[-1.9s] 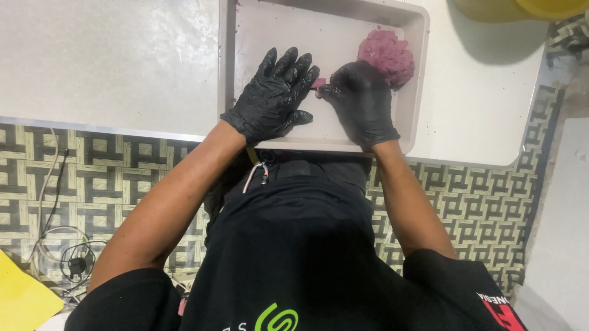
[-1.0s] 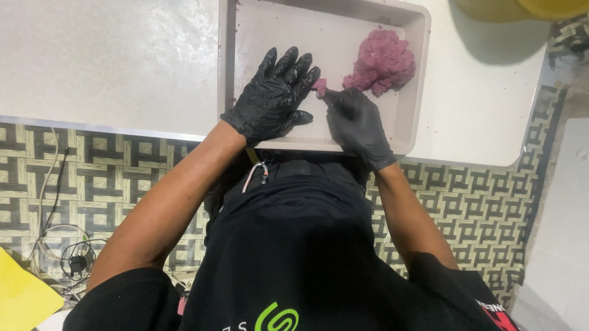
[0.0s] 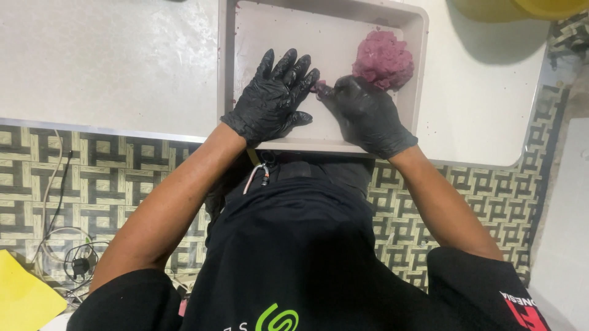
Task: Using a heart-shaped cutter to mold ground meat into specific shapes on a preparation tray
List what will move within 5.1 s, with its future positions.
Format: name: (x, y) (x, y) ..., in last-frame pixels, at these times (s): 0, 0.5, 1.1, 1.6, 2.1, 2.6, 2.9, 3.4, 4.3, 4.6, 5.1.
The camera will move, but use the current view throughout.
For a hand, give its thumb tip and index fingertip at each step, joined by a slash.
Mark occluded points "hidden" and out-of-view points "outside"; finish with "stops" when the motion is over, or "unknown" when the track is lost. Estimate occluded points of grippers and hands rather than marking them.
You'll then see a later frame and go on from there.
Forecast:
left hand: (312, 119)/(316, 73) (310, 116)/(311, 67) (312, 106)/(302, 55) (311, 106)/(305, 55) (310, 105)/(305, 57) (308, 107)/(306, 59) (308, 104)/(314, 64) (303, 98)/(310, 87) (299, 95)/(289, 82) stops
right hand: (326, 96)/(318, 88) (319, 111)/(311, 84) (315, 110)/(310, 74) (315, 113)/(314, 72) (321, 118)/(310, 86) (325, 118)/(313, 86) (324, 115)/(316, 75) (330, 101)/(335, 108) (347, 91)/(318, 83) (337, 92)/(315, 77) (314, 89)/(311, 68)

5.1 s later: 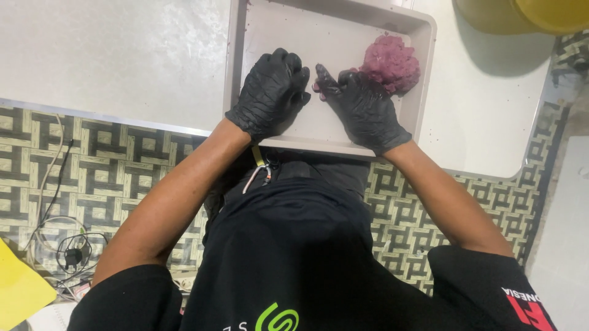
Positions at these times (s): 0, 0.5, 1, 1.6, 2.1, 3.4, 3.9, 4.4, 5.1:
left hand: (303, 93)/(297, 82) (301, 91)/(299, 77) (322, 109)/(296, 97) (325, 87)/(312, 94) (323, 83)/(311, 86) (323, 88)/(314, 96) (321, 90)/(314, 97) (321, 92)/(317, 97) (324, 89)/(316, 79)
right hand: (322, 89)/(320, 68) (345, 89)/(327, 67) (352, 92)/(328, 95) (342, 77)/(331, 75) (342, 80)/(329, 76) (341, 81)/(331, 79) (340, 81)/(330, 79) (340, 80)/(332, 78) (344, 75)/(340, 72)

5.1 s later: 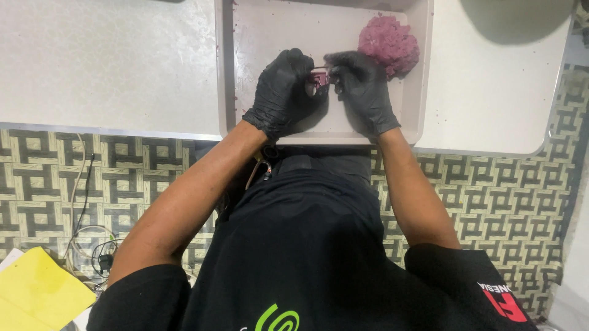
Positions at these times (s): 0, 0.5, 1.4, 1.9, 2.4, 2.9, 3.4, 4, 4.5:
heart-shaped metal cutter: (319, 76) (293, 39) (295, 36) (294, 38) (296, 39) (295, 38) (295, 38) (294, 37) (290, 36)
heart-shaped piece of pink meat: (320, 79) (320, 79) (320, 79) (320, 79) (320, 79) (323, 99) (329, 103) outside outside
left hand: (315, 81)/(306, 72) (298, 42)/(289, 41) (296, 43)/(284, 43) (292, 43)/(283, 44) (298, 46)/(287, 38) (299, 46)/(284, 44) (296, 48)/(283, 46) (296, 43)/(285, 42) (299, 43)/(280, 43)
right hand: (333, 65)/(328, 62) (313, 69)/(304, 37) (302, 62)/(305, 85) (299, 63)/(306, 92) (296, 61)/(309, 102) (320, 94)/(322, 104) (332, 107)/(324, 105) outside outside

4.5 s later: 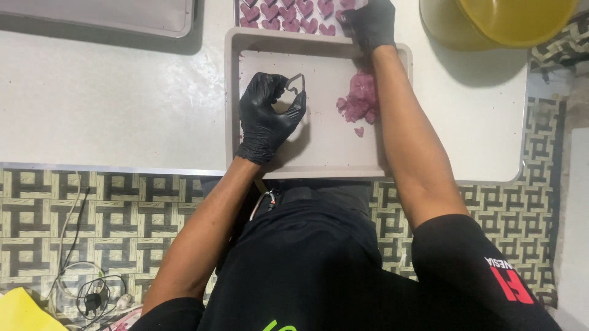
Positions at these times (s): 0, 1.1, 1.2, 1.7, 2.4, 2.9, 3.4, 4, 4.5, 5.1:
heart-shaped metal cutter: (295, 85) (296, 85) (296, 87) (300, 87) (301, 88) (314, 101) (312, 124) (312, 124) (315, 124) (317, 129)
small lump of pink ground meat: (359, 131) (359, 131) (359, 131) (359, 131) hidden hidden (395, 116) (380, 122) (369, 126) (333, 124)
left hand: (304, 90)/(287, 90) (298, 94)/(286, 91) (297, 95)/(286, 93) (306, 92)/(290, 91) (305, 96)/(294, 87) (316, 109)/(300, 99) (304, 122)/(299, 127) (304, 121)/(300, 115) (300, 125)/(304, 126) (300, 128)/(306, 130)
right hand: (345, 13)/(360, 2) (372, 9)/(368, 13) (366, 4)/outside (365, 12)/(359, 8) (347, 131)/(352, 148) (364, 138)/(361, 128) (402, 118)/(393, 123) (383, 134)/(381, 139) (373, 129)/(376, 134) (327, 128)/(326, 121)

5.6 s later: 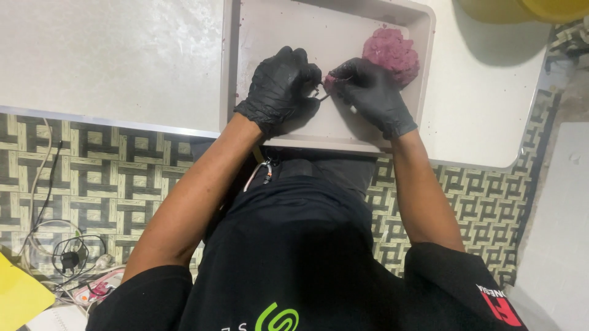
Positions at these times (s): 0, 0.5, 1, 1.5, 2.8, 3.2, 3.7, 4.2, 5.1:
left hand: (305, 96)/(305, 95) (311, 92)/(313, 92) (315, 90)/(315, 96) (311, 94)/(309, 94) (326, 86)/(318, 91) (320, 98)/(318, 89) (314, 106)/(316, 86) (310, 116)/(324, 92) (306, 111)/(310, 87)
right hand: (328, 80)/(334, 80) (320, 85)/(325, 83) (327, 89)/(333, 82) (322, 90)/(326, 85) (326, 83)/(325, 93) (317, 88)/(327, 103) (337, 95)/(331, 95) (322, 89)/(328, 95) (317, 85)/(330, 100)

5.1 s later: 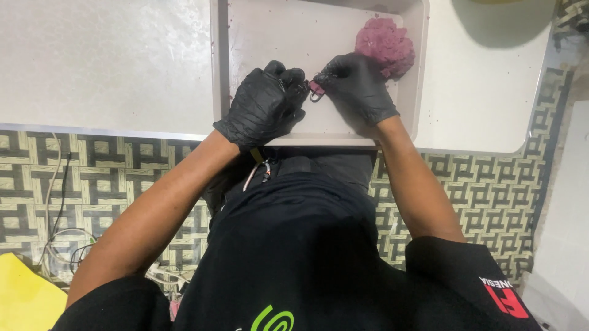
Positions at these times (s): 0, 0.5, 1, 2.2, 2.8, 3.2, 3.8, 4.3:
left hand: (299, 109)/(301, 85) (299, 107)/(307, 91) (301, 104)/(308, 68) (276, 92)/(281, 94) (284, 90)/(299, 97) (310, 92)/(291, 102) (312, 119)/(313, 87) (315, 101)/(310, 96)
right hand: (307, 82)/(321, 96) (307, 89)/(311, 92) (319, 76)/(317, 90) (312, 88)/(330, 87) (316, 89)/(318, 99) (315, 88)/(320, 90) (319, 84)/(334, 106) (331, 85)/(339, 101)

